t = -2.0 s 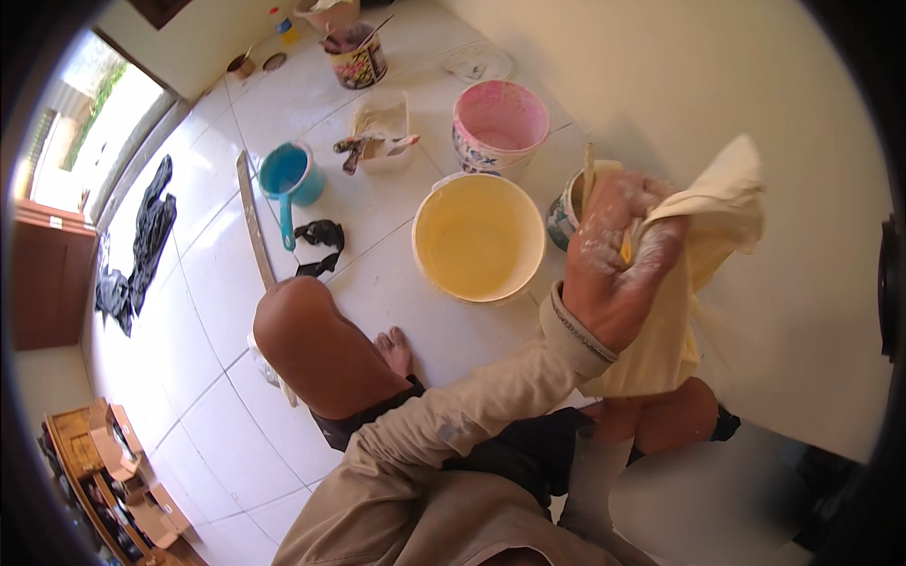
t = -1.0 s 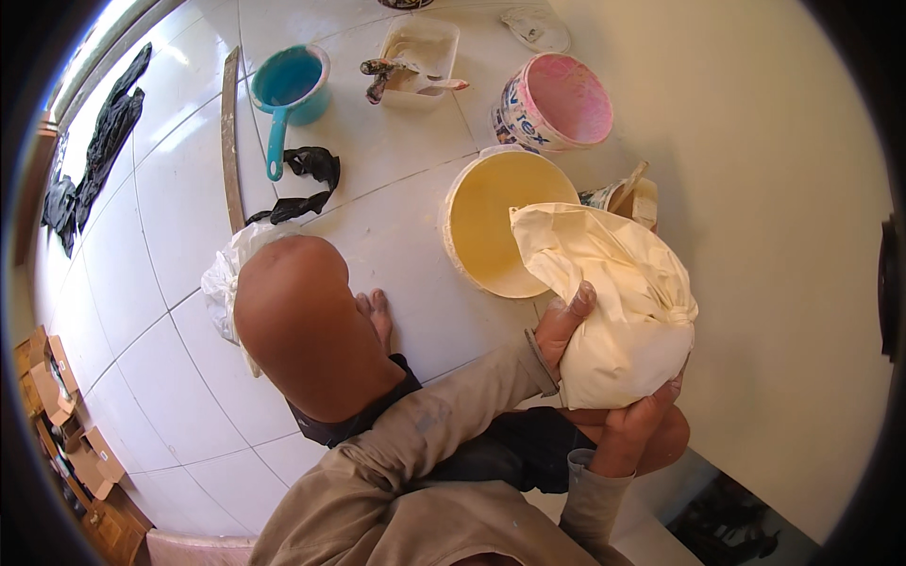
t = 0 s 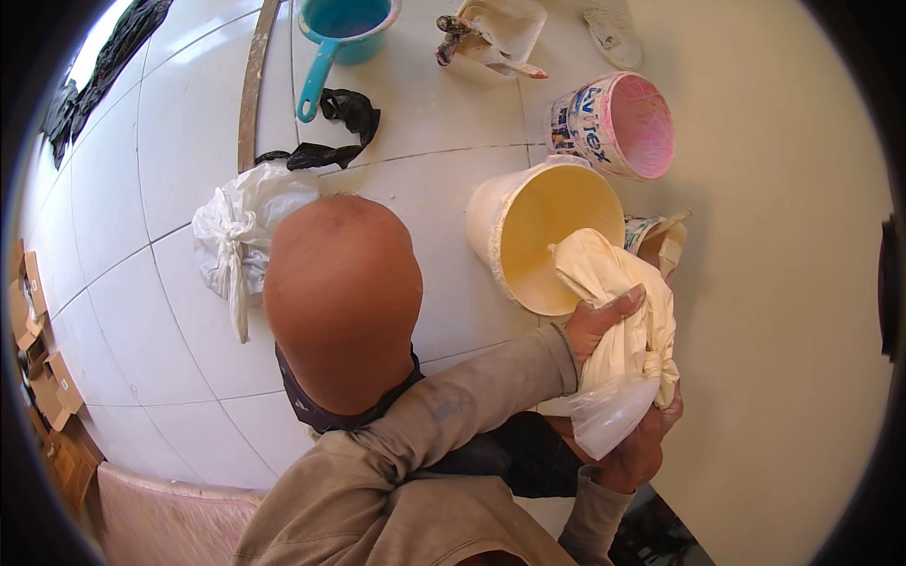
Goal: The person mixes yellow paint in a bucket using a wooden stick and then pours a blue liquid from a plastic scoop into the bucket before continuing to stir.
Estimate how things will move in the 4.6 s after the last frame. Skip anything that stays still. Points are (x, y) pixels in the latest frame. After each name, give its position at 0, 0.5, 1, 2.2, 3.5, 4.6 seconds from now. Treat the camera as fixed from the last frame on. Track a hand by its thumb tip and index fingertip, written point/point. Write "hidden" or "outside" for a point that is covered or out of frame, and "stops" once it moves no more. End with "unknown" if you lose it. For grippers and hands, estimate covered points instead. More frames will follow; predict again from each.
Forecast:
left hand: (637, 288)/(654, 289) (634, 302)/(639, 299) (628, 324)/(625, 311) (600, 251)/(633, 259) (594, 267)/(608, 275) (579, 244)/(601, 259)
right hand: (646, 374)/(652, 349) (652, 393)/(660, 372) (641, 380)/(649, 350) (627, 392)/(641, 367) (632, 389)/(639, 360) (641, 389)/(640, 357)

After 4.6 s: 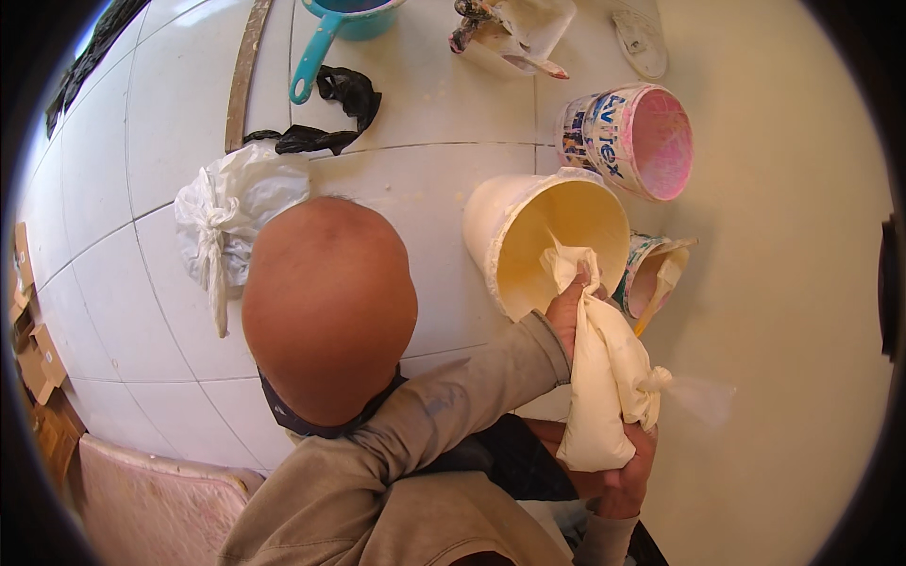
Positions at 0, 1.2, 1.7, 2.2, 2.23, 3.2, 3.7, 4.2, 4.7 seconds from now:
plastic bag of pale yellow paint: (604, 361) (603, 358) (586, 357) (575, 344) (576, 344) (794, 211) (655, 141) stops
left hand: (581, 262)/(602, 279) (580, 276)/(596, 281) (576, 279)/(580, 285) (590, 307)/(577, 290) (588, 307)/(577, 292) (848, 198)/(840, 175) (626, 96)/(625, 82) (621, 97)/(631, 83) (615, 117)/(617, 112)
right hand: (625, 417)/(628, 383) (626, 411)/(617, 389) (597, 412)/(589, 379) (551, 393)/(550, 362) (548, 392)/(547, 361) (723, 196)/(732, 179) (681, 199)/(687, 177) (689, 307)/(689, 279) (671, 341)/(670, 316)

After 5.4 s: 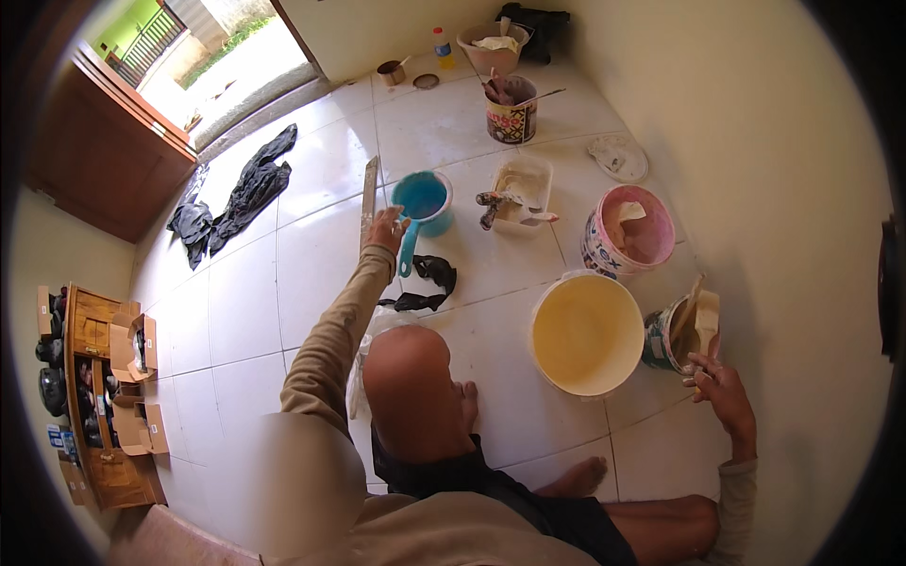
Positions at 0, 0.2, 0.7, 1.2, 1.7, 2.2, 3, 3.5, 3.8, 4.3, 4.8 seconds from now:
blue plastic scoop: (422, 204) (422, 204) (422, 204) (422, 204) (422, 204) (422, 204) (408, 202) (411, 210) (408, 221) (488, 258) (543, 276)
left hand: (412, 224)/(403, 208) (423, 201)/(417, 187) (438, 212)/(436, 205) (431, 211)/(428, 205) (423, 204)/(422, 200) (422, 208)/(422, 208) (412, 230)/(382, 215) (416, 243)/(408, 249) (393, 262)/(384, 268) (437, 300)/(426, 301) (473, 307)/(457, 305)
right hand: (700, 374)/(693, 357) (704, 376)/(699, 362) (725, 389)/(723, 382) (725, 389)/(723, 386) (726, 392)/(726, 387) (728, 393)/(726, 387) (725, 388)/(723, 378) (719, 396)/(717, 385) (715, 394)/(710, 382) (715, 396)/(712, 379) (717, 404)/(713, 385)

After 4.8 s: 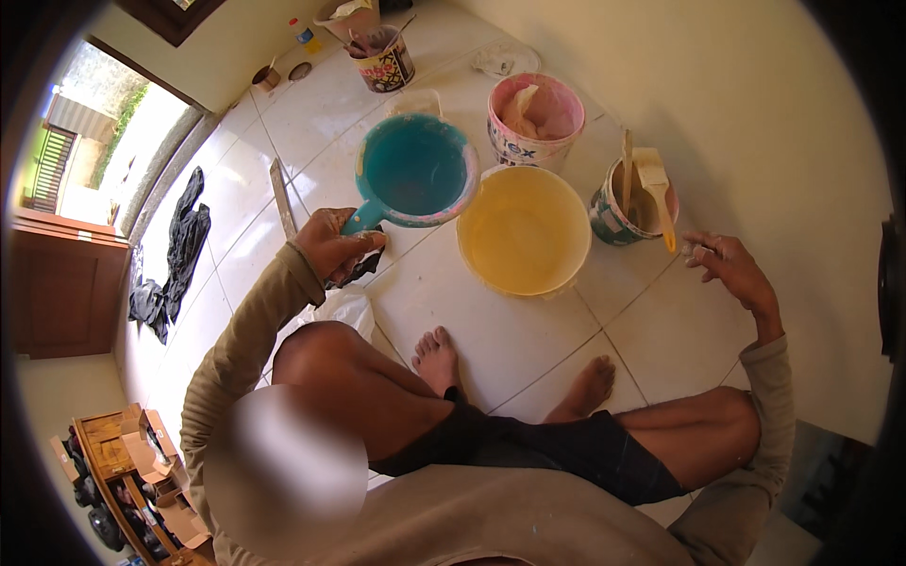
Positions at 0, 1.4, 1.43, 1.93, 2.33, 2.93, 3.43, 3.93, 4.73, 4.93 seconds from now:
blue plastic scoop: (416, 171) (472, 167) (472, 167) (482, 170) (491, 170) (501, 172) (506, 172) (506, 173) (421, 153) (379, 167)
left hand: (384, 241)/(369, 247) (424, 232)/(405, 231) (424, 232)/(405, 230) (430, 234)/(409, 226) (434, 233)/(415, 222) (443, 231)/(425, 218) (446, 228)/(426, 214) (448, 228)/(426, 214) (382, 218)/(366, 229) (349, 233)/(333, 246)

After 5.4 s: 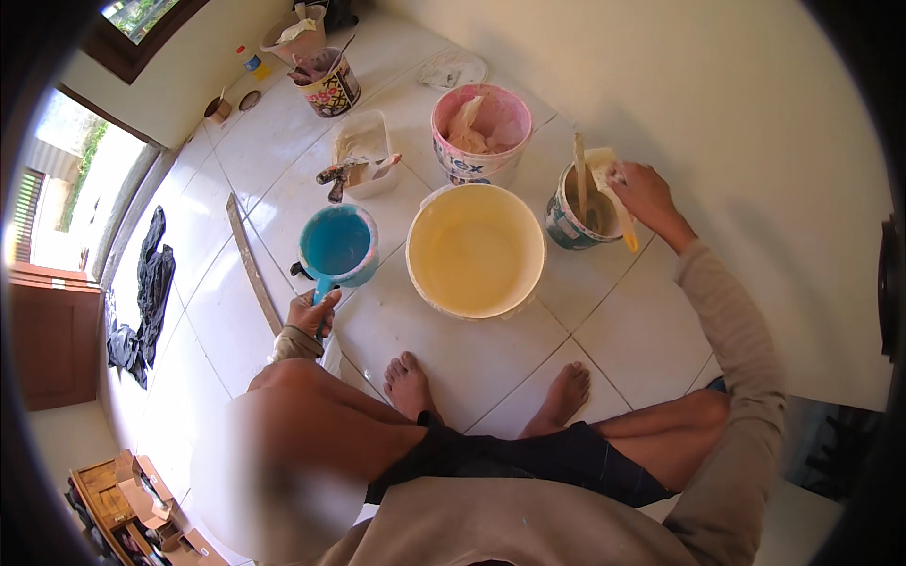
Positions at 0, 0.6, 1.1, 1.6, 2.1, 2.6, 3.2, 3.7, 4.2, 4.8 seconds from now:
wooden stirring stick: (580, 177) (581, 179) (583, 177) (498, 229) (493, 228) (511, 241) (515, 261) (507, 282) (514, 280) (507, 268)
left hand: (337, 292)/(332, 303) (356, 295)/(353, 302) (308, 330)/(298, 312) (410, 424)/(405, 415) (440, 400)/(438, 396) (431, 273)/(420, 269) (435, 272)/(421, 265) (442, 269)/(423, 265) stops
right hand: (613, 182)/(615, 177) (581, 153)/(587, 142) (668, 144)/(673, 145) (519, 231)/(518, 217) (513, 224)/(515, 213) (532, 241)/(535, 233) (536, 274)/(527, 262) (530, 288)/(519, 274) (531, 284)/(521, 274) (517, 275)/(512, 263)

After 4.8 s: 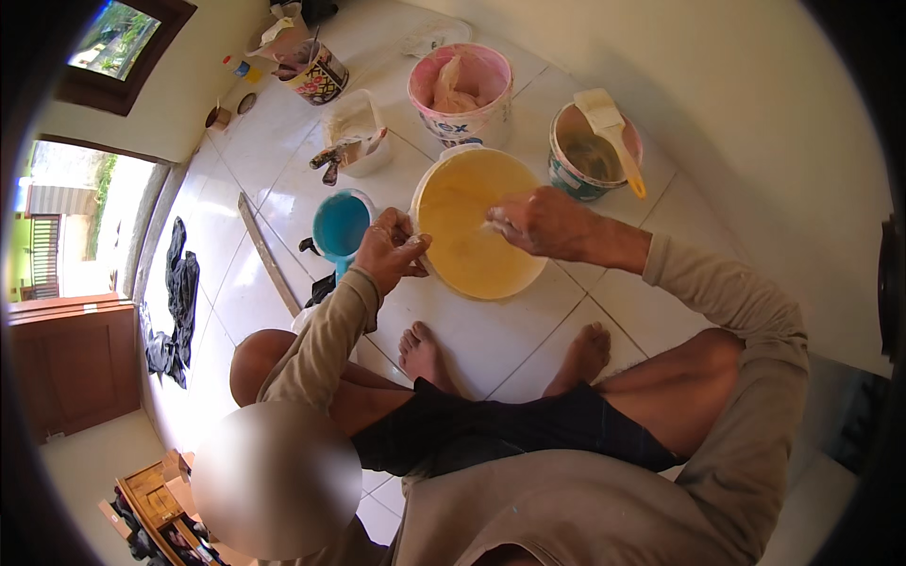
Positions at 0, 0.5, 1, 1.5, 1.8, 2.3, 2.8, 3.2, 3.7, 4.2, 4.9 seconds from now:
wooden stirring stick: (488, 225) (502, 236) (502, 239) (501, 231) (496, 201) (489, 200) (496, 204) (487, 208) (505, 212) (507, 225) (497, 199)
right hand: (506, 231)/(500, 220) (516, 232)/(506, 223) (517, 230)/(511, 222) (520, 223)/(519, 211) (526, 208)/(520, 196) (505, 211)/(501, 200) (519, 215)/(516, 205) (507, 214)/(506, 207) (523, 220)/(520, 210) (523, 228)/(521, 218) (513, 199)/(515, 194)

